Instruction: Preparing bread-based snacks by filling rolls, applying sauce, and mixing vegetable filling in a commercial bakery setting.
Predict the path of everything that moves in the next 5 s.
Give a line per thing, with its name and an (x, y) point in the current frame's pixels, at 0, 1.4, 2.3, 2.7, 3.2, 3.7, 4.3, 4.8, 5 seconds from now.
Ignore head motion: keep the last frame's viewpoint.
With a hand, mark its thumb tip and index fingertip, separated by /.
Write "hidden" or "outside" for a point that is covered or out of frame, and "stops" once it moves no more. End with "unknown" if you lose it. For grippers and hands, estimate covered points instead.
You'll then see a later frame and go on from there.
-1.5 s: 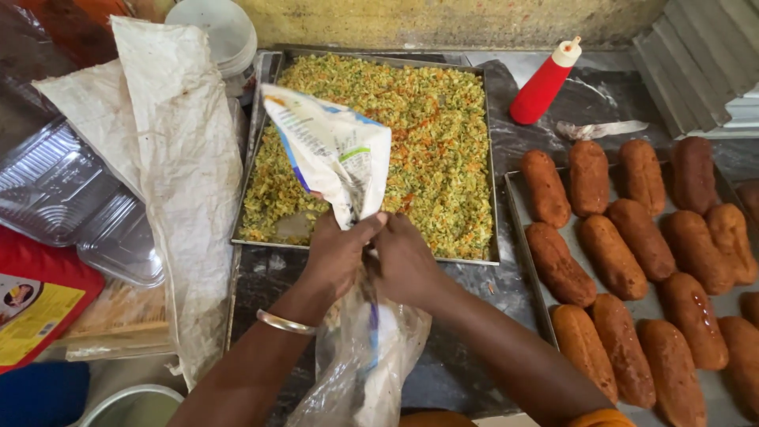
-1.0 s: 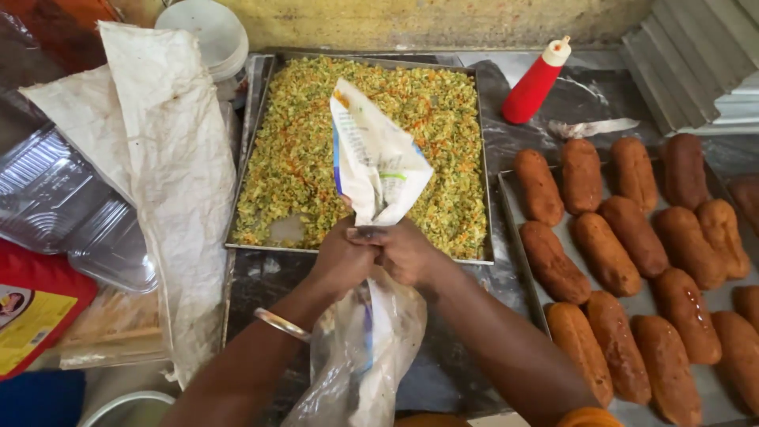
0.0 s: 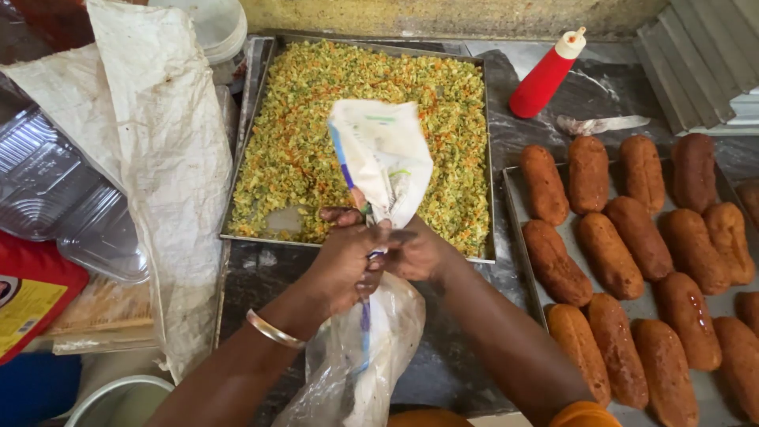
crumpled, nearly empty white mayonnaise pouch: (385, 180) (389, 156) (400, 168) (395, 177) (411, 182) (439, 120) (403, 84) (374, 116) (380, 117)
left hand: (387, 229)/(388, 243) (393, 221)/(385, 232) (410, 229)/(396, 240) (414, 218)/(414, 203) (400, 239)/(404, 230) (444, 179)/(451, 150) (411, 106)/(408, 99) (382, 93)/(385, 123) (381, 108)/(379, 129)
right hand: (385, 224)/(343, 222) (372, 178)/(367, 176) (388, 155)/(386, 159) (399, 147)/(390, 158) (410, 152)/(397, 157) (443, 134)/(420, 120) (407, 56)/(406, 50) (368, 124)/(355, 85) (373, 120)/(365, 91)

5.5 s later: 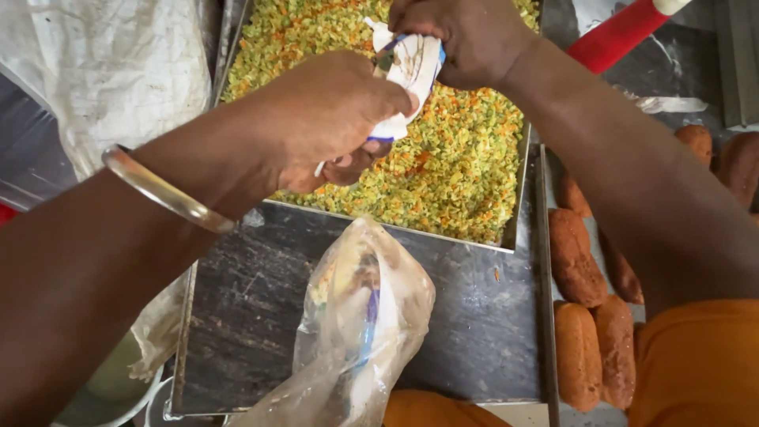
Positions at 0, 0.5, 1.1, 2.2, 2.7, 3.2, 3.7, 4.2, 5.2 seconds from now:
crumpled, nearly empty white mayonnaise pouch: (409, 81) (406, 91) (410, 87) (402, 140) (399, 150) (403, 152) (407, 153) (381, 175) (442, 115)
left hand: (410, 106)/(405, 123) (406, 118)/(399, 133) (403, 90)/(401, 120) (411, 142)/(396, 164) (392, 181)/(377, 200) (398, 179)/(386, 195) (396, 187)/(386, 205) (348, 210)/(328, 240) (410, 192)/(403, 183)
right hand: (414, 63)/(406, 45) (422, 73)/(409, 51) (447, 66)/(442, 38) (398, 112)/(403, 106) (419, 105)/(417, 100) (427, 105)/(431, 99) (428, 109)/(439, 101) (443, 107)/(447, 104) (396, 151)/(374, 132)

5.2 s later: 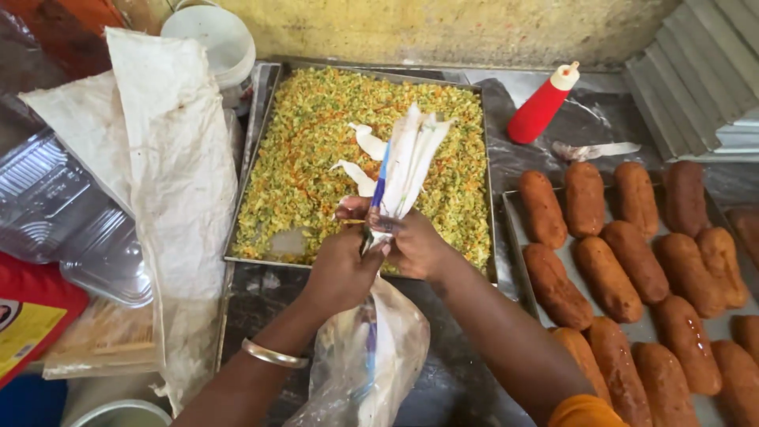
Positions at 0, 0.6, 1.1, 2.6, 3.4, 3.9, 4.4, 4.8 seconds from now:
crumpled, nearly empty white mayonnaise pouch: (397, 190) (390, 184) (389, 181) (403, 203) (384, 184) (382, 225) (385, 230) (404, 227)
left hand: (385, 248)/(380, 243) (386, 259)/(392, 251) (386, 250)/(374, 254) (386, 263)/(382, 274) (356, 202)/(360, 215) (361, 227)/(350, 245) (369, 256)/(370, 247) (380, 262)/(390, 253)
right hand: (369, 219)/(353, 210) (359, 245)/(352, 228) (373, 212)/(364, 207) (430, 154)/(416, 146) (413, 188)/(411, 180) (392, 247)/(394, 232) (392, 245)/(388, 232) (372, 233)/(356, 237)

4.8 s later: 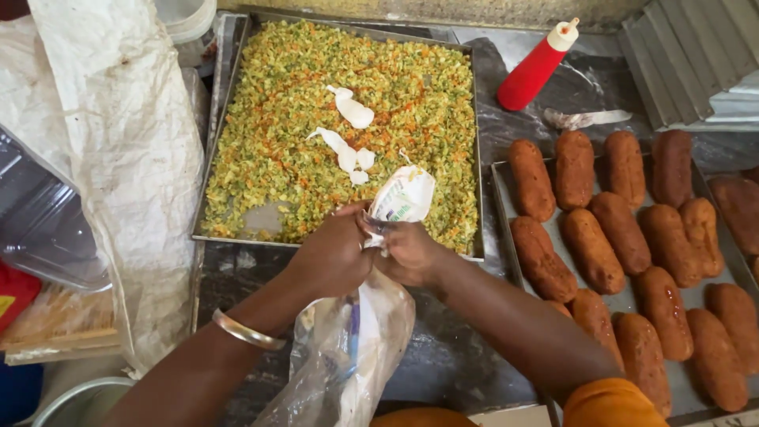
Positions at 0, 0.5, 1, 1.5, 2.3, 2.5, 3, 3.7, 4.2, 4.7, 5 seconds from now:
crumpled, nearly empty white mayonnaise pouch: (397, 208) (375, 167) (394, 174) (373, 202) (213, 261) (203, 286) (172, 315) (137, 321) (115, 319) (105, 299) (112, 286)
left hand: (372, 246)/(382, 235) (359, 228)/(355, 226) (387, 211)/(384, 210) (363, 233)/(353, 227) (237, 302)/(236, 288) (228, 324)/(220, 320) (202, 338)/(198, 335) (167, 334)/(174, 324) (153, 332)/(153, 322) (113, 300)/(114, 292) (131, 277)/(142, 293)
right hand: (362, 214)/(344, 217) (362, 178)/(347, 171) (385, 161)/(384, 173) (424, 118)/(441, 129) (433, 211)/(431, 209) (432, 227)/(439, 217) (457, 283)/(452, 271) (469, 272)/(473, 258) (478, 276)/(480, 267) (477, 284)/(479, 276) (469, 284)/(471, 275)

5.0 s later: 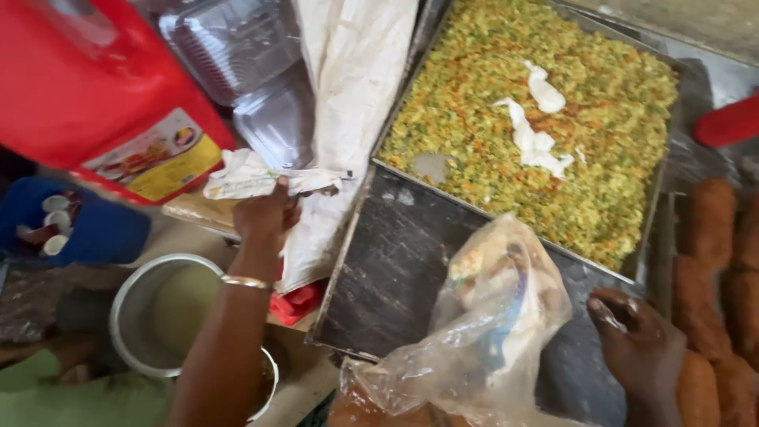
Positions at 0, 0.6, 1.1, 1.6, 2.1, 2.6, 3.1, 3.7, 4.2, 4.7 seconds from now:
crumpled, nearly empty white mayonnaise pouch: (270, 178) (255, 187) stops
fuller white mayonnaise pouch: (510, 304) (510, 304) (510, 304) (510, 304) (510, 304) (510, 304) (518, 306) outside (496, 239) (404, 30)
clear plastic bag: (480, 326) (480, 326) (480, 326) (520, 333) (537, 357) (513, 360) (502, 309) (504, 351) (399, 283) (293, 245)
left hand: (279, 177)/(281, 194) (262, 247)/(265, 257) (276, 332)/(264, 290) (485, 319)/(487, 296) (480, 415)/(499, 377) (499, 414)/(505, 389) (489, 331)/(478, 326) outside unknown
right hand: (592, 303)/(597, 295) (597, 256)/(601, 236) (589, 266)/(593, 243) (531, 361)/(549, 305) (625, 396)/(614, 365) (639, 388)/(640, 372) (606, 318)/(606, 290) (593, 279)/(602, 261) (451, 212)/(451, 204) (470, 210)/(443, 162)

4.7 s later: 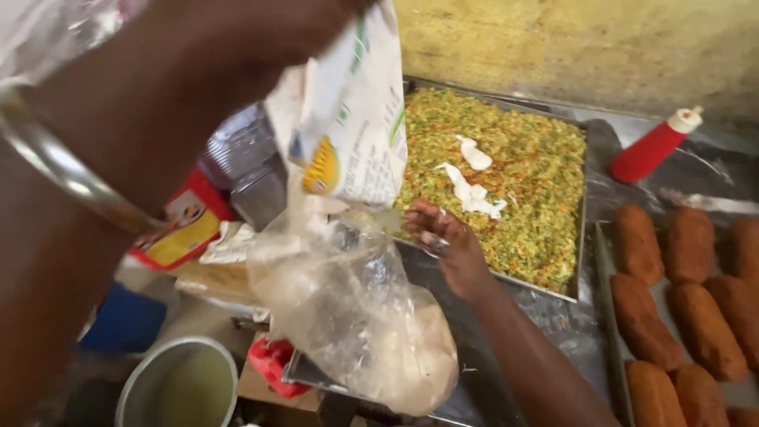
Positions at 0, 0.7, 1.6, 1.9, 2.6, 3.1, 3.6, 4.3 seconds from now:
fuller white mayonnaise pouch: (346, 113) (564, 140) (542, 186) (541, 196) (510, 188) (579, 146) (596, 179) (583, 180)
left hand: outside/(380, 15) (456, 46)/(444, 61) (548, 182)/(542, 168) (546, 181)/(535, 179) (512, 152)/(502, 158) (554, 99)/(518, 110) (566, 132)/(556, 128) (536, 176)/(506, 182)
right hand: (429, 235)/(410, 208) (635, 161)/(623, 137) (536, 159)/(535, 146) (529, 167)/(535, 165) (521, 156)/(523, 161) (621, 108)/(645, 87) (606, 186)/(624, 144) (595, 167)/(601, 149)

